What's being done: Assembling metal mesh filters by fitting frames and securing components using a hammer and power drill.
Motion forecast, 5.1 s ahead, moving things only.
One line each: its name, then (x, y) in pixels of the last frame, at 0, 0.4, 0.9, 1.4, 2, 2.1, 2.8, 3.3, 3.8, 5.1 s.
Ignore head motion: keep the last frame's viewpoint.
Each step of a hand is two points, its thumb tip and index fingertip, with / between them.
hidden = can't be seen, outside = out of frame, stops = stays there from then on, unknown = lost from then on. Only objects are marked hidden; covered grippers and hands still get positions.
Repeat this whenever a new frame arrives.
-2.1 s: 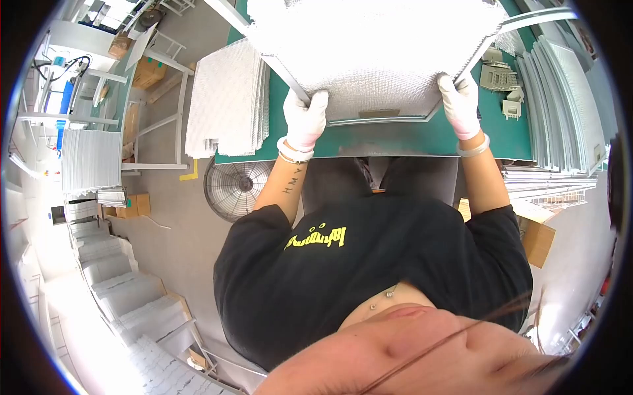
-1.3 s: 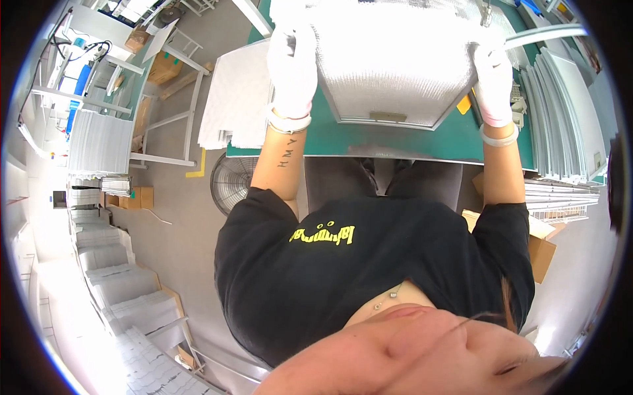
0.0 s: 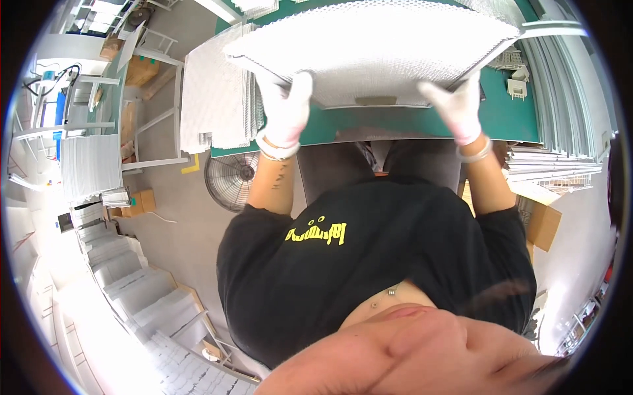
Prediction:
framed metal mesh filter: (374, 57) (373, 56) (397, 133) (397, 185) (400, 184) (398, 180) (395, 142) (399, 179) (387, 110) (375, 53)
left hand: (297, 74)/(270, 45) (307, 94)/(275, 55) (272, 173)/(298, 160) (329, 136)/(343, 122) (374, 126)/(382, 113) (368, 124)/(376, 115) (318, 179)/(320, 176) (335, 139)/(342, 124) (334, 165)/(320, 152) (339, 114)/(324, 99)
right hand: (426, 78)/(448, 50) (432, 84)/(445, 59) (513, 112)/(497, 120) (496, 219)/(503, 198) (495, 210)/(501, 196) (498, 203)/(501, 188) (507, 142)/(510, 150) (493, 143)/(494, 141) (519, 112)/(505, 106) (492, 16)/(485, 7)

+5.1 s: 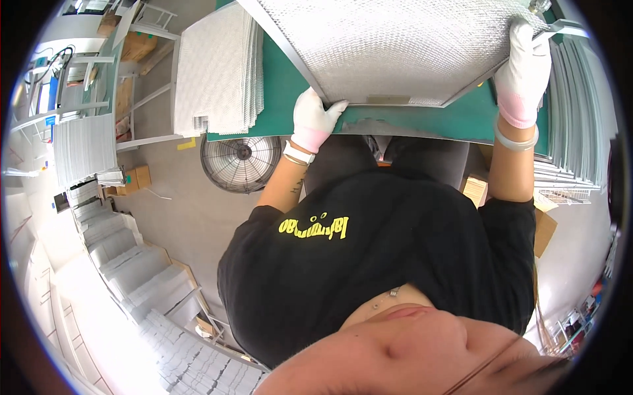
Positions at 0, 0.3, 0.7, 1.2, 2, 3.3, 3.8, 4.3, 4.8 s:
framed metal mesh filter: (391, 44) (402, 52) (398, 68) (392, 58) (395, 80) (366, 72) (369, 76) (372, 12) (343, 35)
black-handled hammer: (481, 48) (481, 48) (481, 48) (481, 48) (481, 48) (481, 48) (481, 48) (484, 53) (491, 92)
left hand: (344, 103)/(329, 86) (326, 60)/(310, 31) (311, 66)/(308, 45) (301, 46)/(298, 27) (286, 53)/(282, 39) (272, 41)/(250, 26) (276, 50)/(263, 38) outside (446, 38)/(454, 30)
right hand: (524, 27)/(516, 15) (529, 42)/(522, 29) (537, 80)/(530, 56) (521, 47)/(541, 4) (499, 72)/(466, 17) (424, 48)/(366, 14) (461, 43)/(411, 2) (482, 70)/(489, 53) (490, 113)/(476, 98)

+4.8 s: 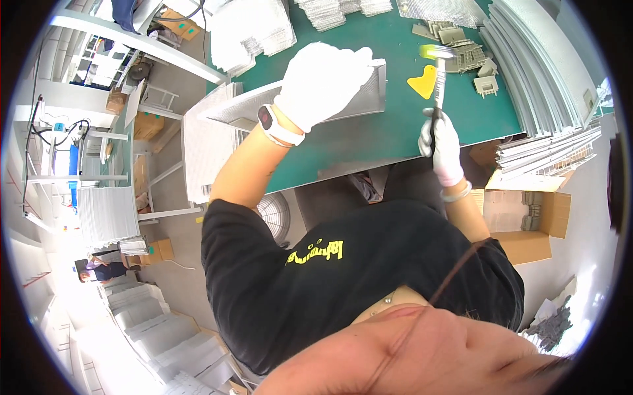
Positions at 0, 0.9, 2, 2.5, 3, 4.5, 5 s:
framed metal mesh filter: (287, 101) (281, 97) (287, 102) (282, 103) (283, 82) (284, 73) (282, 75)
black-handled hammer: (438, 99) (441, 110) (446, 77) (516, 30) (436, 86) (430, 81) (430, 81)
left hand: (363, 73)/(367, 63) (360, 63)/(352, 65) (388, 78)/(360, 75) (389, 73)/(361, 71) (389, 77)/(366, 70) (385, 62)/(384, 53) (382, 67)/(383, 51)
right hand: (439, 118)/(425, 111) (419, 127)/(411, 121) (489, 98)/(471, 63) (511, 74)/(494, 37) (455, 110)/(445, 84) outside unknown

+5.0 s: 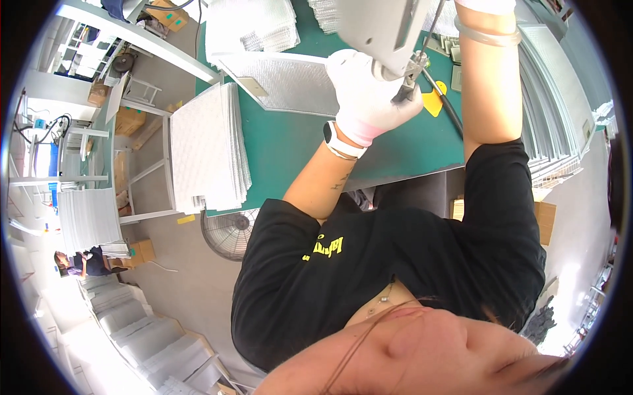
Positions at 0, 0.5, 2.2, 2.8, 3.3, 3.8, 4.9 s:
framed metal mesh filter: (295, 83) (283, 86) (320, 153) (399, 204) (400, 205) hidden (360, 165)
power drill with gray screw feeder: (381, 31) (367, 38) (388, 17) (399, 83) (389, 95) (401, 140) (532, 15)
left hand: (406, 86)/(412, 70) (403, 87)/(407, 77) (316, 198)/(309, 183) (386, 200)/(377, 187) (374, 202)/(377, 189) (391, 213)/(393, 190) (329, 119)/(312, 93)

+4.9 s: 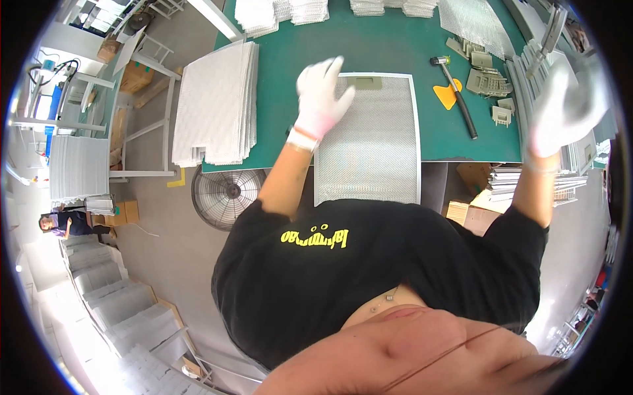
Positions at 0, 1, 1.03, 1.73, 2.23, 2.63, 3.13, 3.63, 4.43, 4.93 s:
framed metal mesh filter: (368, 143) (366, 145) (367, 145) (304, 92) (348, 93) (347, 101) (350, 104) (348, 99) stops
black-handled hammer: (458, 95) (349, 91) (350, 90) (475, 110) (454, 152) (437, 165) (448, 162) (458, 115) (354, 172) (404, 49)
left hand: (347, 91)/(336, 62) (325, 189)/(333, 186) (326, 189)/(333, 186) (343, 135)/(343, 131) (357, 138)/(358, 128) (295, 154)/(295, 143) (300, 156)/(306, 145) (342, 162)/(334, 140) (325, 168)/(310, 134) (326, 167)/(314, 137)

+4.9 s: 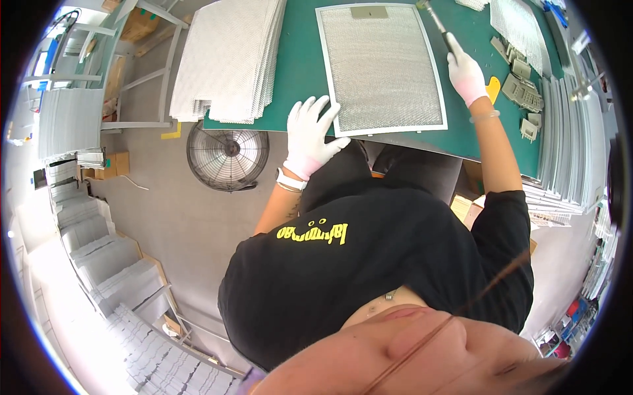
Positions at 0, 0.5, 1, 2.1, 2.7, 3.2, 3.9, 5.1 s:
framed metal mesh filter: (381, 69) (380, 99) (397, 108) (595, 166) (576, 123) (576, 123) (385, 85) (365, 86)
black-handled hammer: (445, 33) (448, 33) (448, 39) (448, 39) (448, 39) (448, 39) (448, 39) (418, 34)
left hand: (344, 140)/(336, 105) (347, 168)/(345, 168) (336, 175)/(335, 164) (335, 45)/(313, 16) (223, 91)/(197, 86) (212, 90)/(190, 86) (364, 113)/(358, 91) (340, 109)/(321, 82)
right hand: (452, 51)/(452, 31) (460, 59)/(454, 36) (464, 83)/(464, 77) (600, 239)/(601, 228) (596, 189)/(596, 191) (590, 183)/(593, 184) (445, 149)/(464, 128) (429, 55)/(424, 30)

